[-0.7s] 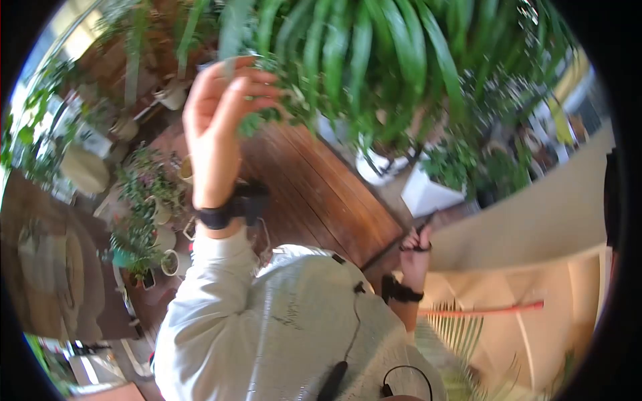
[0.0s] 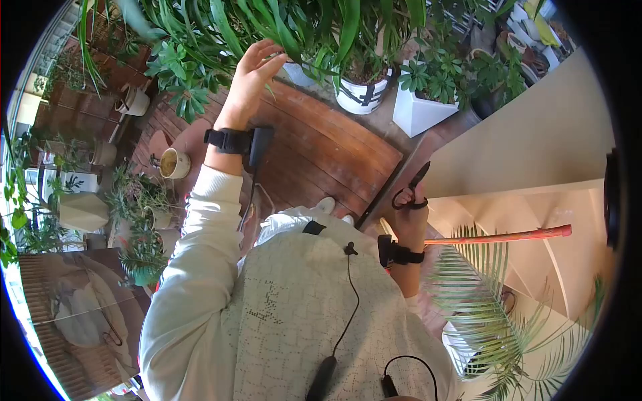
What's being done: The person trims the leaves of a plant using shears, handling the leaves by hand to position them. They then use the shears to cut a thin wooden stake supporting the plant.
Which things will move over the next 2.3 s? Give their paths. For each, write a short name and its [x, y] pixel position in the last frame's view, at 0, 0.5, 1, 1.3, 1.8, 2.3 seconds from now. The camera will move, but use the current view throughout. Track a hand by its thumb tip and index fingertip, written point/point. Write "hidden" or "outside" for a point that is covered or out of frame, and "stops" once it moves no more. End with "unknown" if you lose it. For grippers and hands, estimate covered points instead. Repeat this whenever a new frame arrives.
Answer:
black shears: [414, 183] [386, 174] [320, 166] [308, 145] [294, 131] [292, 126]
long narrow green leaf: hidden hidden hidden [259, 67] [270, 75] [262, 79]
left hand: [280, 55]/[274, 40] [243, 109]/[236, 99] [260, 85]/[254, 74] [268, 84]/[270, 78] [273, 85]/[277, 84] [266, 88]/[270, 87]
right hand: [425, 182]/[414, 188] [396, 168]/[387, 176] [316, 180]/[323, 167] [303, 165]/[318, 144] [291, 150]/[308, 133] [290, 146]/[304, 128]

